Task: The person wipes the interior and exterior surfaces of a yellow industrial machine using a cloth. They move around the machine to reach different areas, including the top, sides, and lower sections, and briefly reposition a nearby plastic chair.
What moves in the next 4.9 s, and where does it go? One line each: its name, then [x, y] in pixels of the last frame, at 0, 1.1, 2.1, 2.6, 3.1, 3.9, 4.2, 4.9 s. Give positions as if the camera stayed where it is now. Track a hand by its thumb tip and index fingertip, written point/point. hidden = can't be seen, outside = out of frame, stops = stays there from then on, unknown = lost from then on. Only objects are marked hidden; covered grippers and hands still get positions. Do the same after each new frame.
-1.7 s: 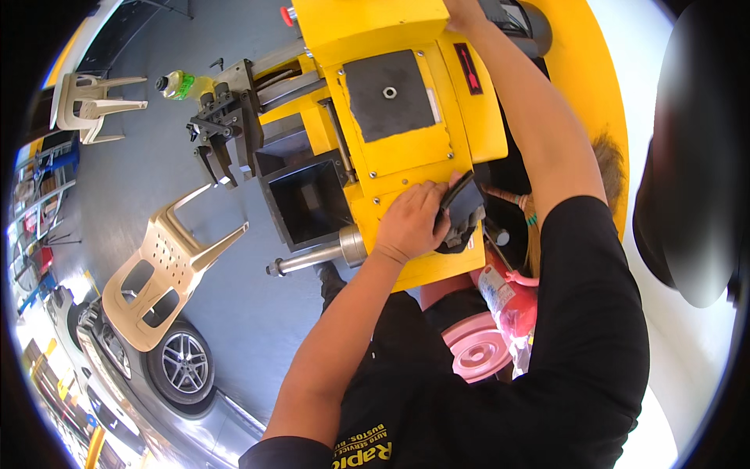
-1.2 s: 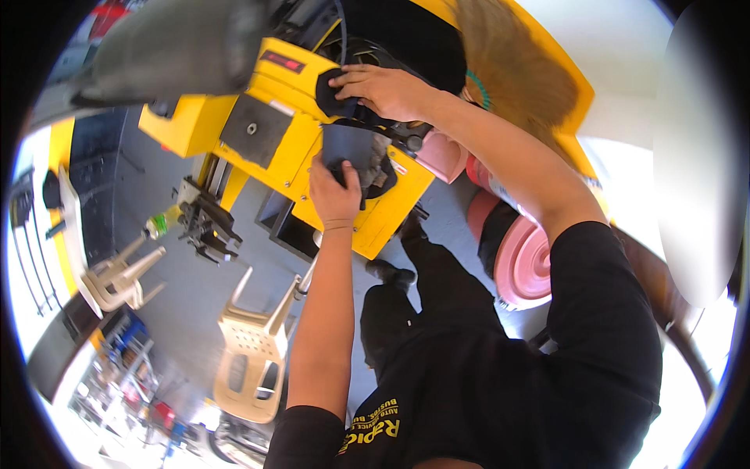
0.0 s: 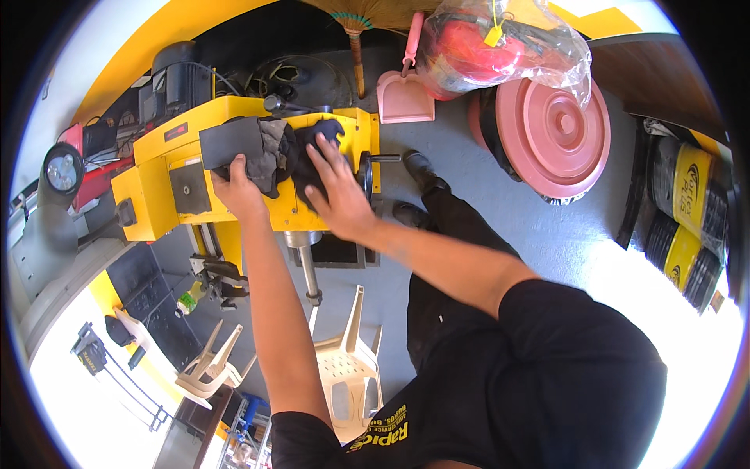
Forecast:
black cloth: [312, 158] [342, 131] [310, 132] [302, 133] [277, 133] [283, 125] [313, 129] [315, 130]
dirty grey rag: [271, 152] [297, 172] [307, 142] [310, 145] [312, 155] [301, 137] [304, 145] [296, 138]
grey sandpaper sheet: [231, 143] [250, 177] [277, 158] [281, 165] [282, 176] [276, 158] [286, 163] [282, 161]
left hand: [239, 154]/[222, 148] [257, 174]/[239, 183] [278, 166]/[259, 164] [281, 175]/[257, 174] [283, 191]/[255, 183] [278, 174]/[249, 164] [283, 175]/[262, 171] [287, 181]/[248, 160]
right hand: [310, 190]/[312, 148] [337, 136]/[326, 133] [301, 134]/[304, 139] [280, 130]/[283, 134] [281, 146]/[286, 149] [287, 127]/[284, 128] [318, 126]/[310, 130] [322, 129]/[312, 133]

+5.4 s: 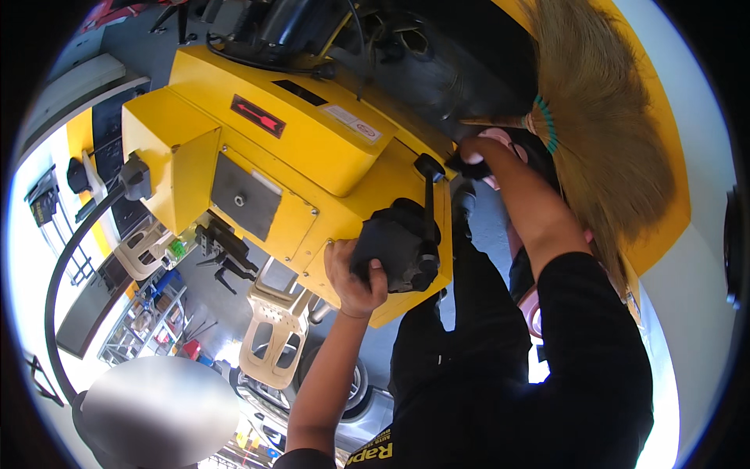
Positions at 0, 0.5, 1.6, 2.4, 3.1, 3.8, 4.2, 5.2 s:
black cloth: [466, 164] [354, 129] [367, 135] [373, 247] [376, 261] [366, 322] [387, 253] [371, 240]
dirty grey rag: [420, 252] [421, 248] [425, 251] [343, 355] [335, 394] [382, 365] [389, 362] [387, 349]
grey sandpaper sheet: [387, 249] [392, 245] [396, 228] [306, 348] [313, 394] [361, 354] [372, 349] [370, 330]
left hand: [373, 262]/[357, 239] [375, 262]/[362, 239] [384, 243]/[369, 223] [307, 362]/[297, 337] [319, 404]/[314, 389] [360, 366]/[360, 347] [369, 360]/[371, 343] [366, 342]/[370, 323]
right hand: [469, 148]/[467, 142] [357, 134]/[344, 116] [365, 162]/[362, 107] [389, 268]/[387, 240] [372, 272]/[364, 245] [383, 327]/[367, 320] [394, 262]/[382, 248] [376, 251]/[369, 239]

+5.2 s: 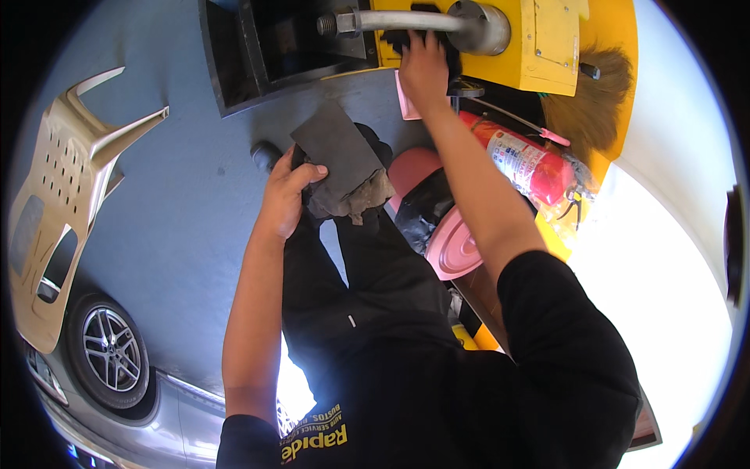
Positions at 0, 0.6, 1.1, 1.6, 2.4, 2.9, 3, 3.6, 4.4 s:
black cloth: [420, 35] [412, 40] [398, 21] [408, 50] [342, 194] [331, 238] [326, 227] hidden hidden
dirty grey rag: [357, 193] [352, 193] [337, 195] [315, 204] [305, 214] [272, 254] [267, 239] [267, 176] [227, 121]
grey sandpaper sheet: [336, 147] [328, 150] [319, 158] [293, 167] [278, 183] [260, 191] [262, 175] [262, 120] [234, 64]
beige plastic chair: [61, 188] [61, 188] [61, 188] [61, 188] [61, 188] [61, 188] [61, 188] [61, 188] [50, 206]
left hand: [320, 168]/[325, 140] [314, 170]/[319, 144] [306, 175]/[312, 150] [281, 188]/[288, 161] [276, 203]/[267, 182] [202, 285]/[179, 248] [170, 297]/[154, 271] [46, 343]/[45, 334] [32, 310]/[36, 303]
right hand: [403, 51]/[410, 35] [399, 68]/[399, 56] [392, 44]/[386, 26] [401, 65]/[398, 54] [315, 150]/[296, 179] [278, 237]/[273, 198] [277, 220]/[275, 180] [265, 159]/[287, 130] [226, 101]/[249, 84]

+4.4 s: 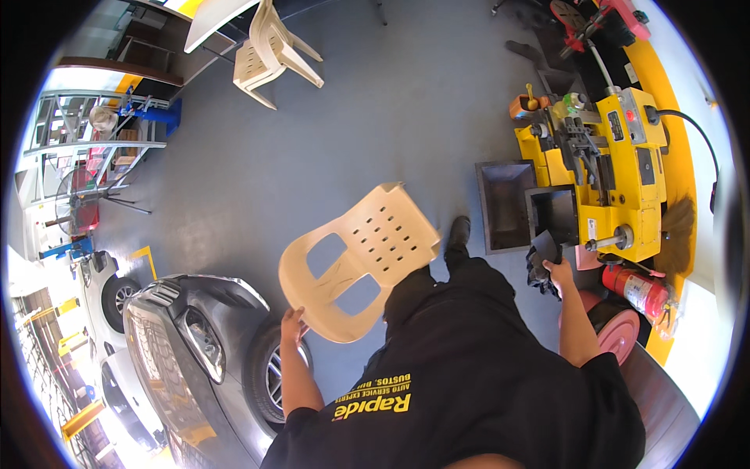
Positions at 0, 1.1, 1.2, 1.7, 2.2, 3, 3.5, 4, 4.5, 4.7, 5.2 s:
black cloth: hidden hidden hidden hidden hidden outside [538, 7] [556, 23] [529, 38] [520, 51] [521, 55]
dirty grey rag: [539, 272] [506, 185] [514, 149] [479, 83] [463, 31] outside outside outside [535, 14] [533, 30] [562, 119]
grey sandpaper sheet: [545, 247] [510, 165] [520, 133] [495, 76] [476, 23] outside outside [570, 22] [541, 50] [529, 60] [524, 67]
beige plastic chair: [361, 258] [329, 149] [330, 121] [325, 59] [333, 23] [425, 25] stops
left hand: [303, 309]/[301, 308] [261, 149]/[265, 158] [267, 109]/[271, 119] [271, 56]/[279, 63] [288, 14]/[295, 21] outside outside outside/[564, 6] [542, 11]/[538, 18] [538, 26]/[537, 31] [553, 113]/[563, 123]
right hand: [544, 264]/[548, 258] [512, 177]/[522, 178] [520, 140]/[527, 147] [490, 76]/[499, 87] [472, 25]/[483, 35] outside outside/[558, 6] [576, 27]/[573, 31] [550, 58]/[543, 55] [534, 65]/[528, 62] [523, 74]/[522, 73]

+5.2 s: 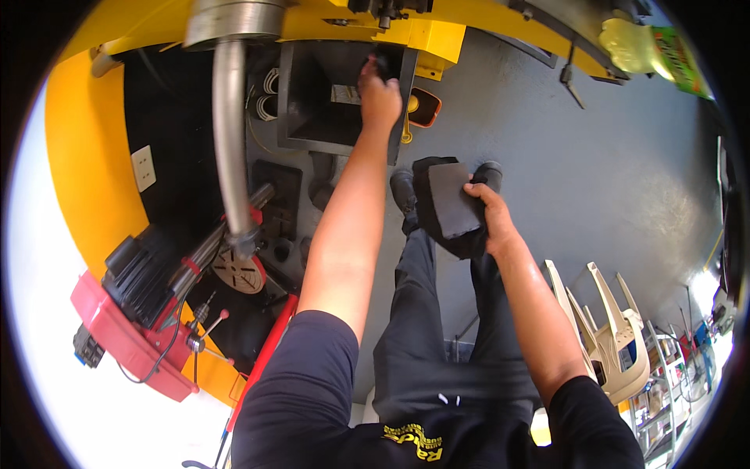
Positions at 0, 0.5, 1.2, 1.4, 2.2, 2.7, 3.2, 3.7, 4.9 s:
black cloth: [445, 229] [454, 225] [445, 243] [443, 240] [436, 248] [421, 236] [417, 239] [412, 230] [414, 223]
dirty grey rag: [381, 66] [387, 117] [358, 111] [372, 112] [330, 116] [309, 127] [292, 103] [309, 55] [336, 88]
grey sandpaper sheet: [454, 199] [468, 200] [458, 223] [460, 229] [452, 232] [439, 230] [437, 239] [430, 233] [435, 228]
left hand: [401, 82]/[382, 58] [418, 110]/[391, 93] [384, 90]/[371, 92] [393, 103]/[381, 89] [361, 122]/[349, 104] [333, 135]/[313, 116] [308, 100]/[289, 87] [321, 76]/[314, 54] [345, 91]/[349, 85]
right hand: [473, 186]/[461, 186] [482, 186]/[472, 183] [473, 206]/[464, 202] [473, 212]/[465, 207] [465, 217]/[458, 211] [451, 215]/[446, 210] [449, 223]/[442, 219] [441, 219]/[435, 214] [449, 213]/[443, 207]

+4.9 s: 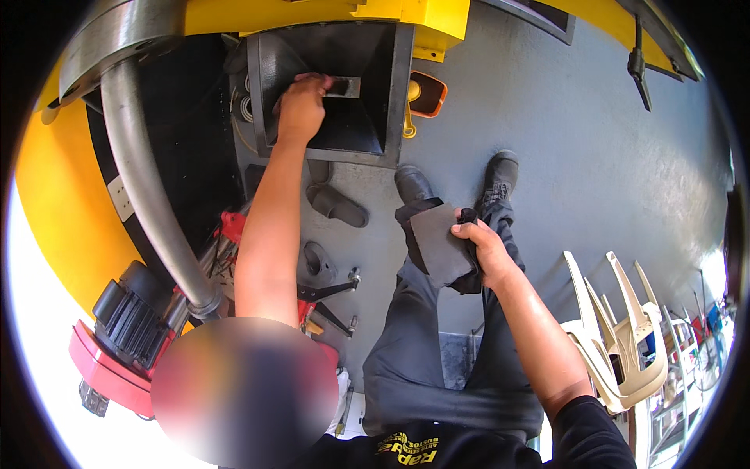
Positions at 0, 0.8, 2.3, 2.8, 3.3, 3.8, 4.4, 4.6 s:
black cloth: [415, 240] [427, 245] [436, 246] [432, 250] [443, 248] [439, 254] stops
dirty grey rag: [305, 87] [364, 81] [370, 104] [272, 94] [297, 125] [364, 82] [378, 66] [392, 45]
grey sandpaper sheet: [441, 244] [454, 241] [462, 239] [458, 244] [472, 238] [465, 250] stops
left hand: [316, 89]/[320, 81] [380, 71]/[374, 69] [392, 114]/[374, 95] [298, 109]/[303, 94] [329, 130]/[316, 109] [373, 57]/[376, 65] [396, 67]/[379, 52] [406, 50]/[374, 35]
right hand: [456, 226]/[448, 216] [465, 221]/[457, 213] [471, 219]/[460, 210] [468, 225]/[462, 214] [483, 220]/[472, 210] [478, 230]/[471, 219] [480, 232]/[474, 221] [478, 236]/[474, 226]

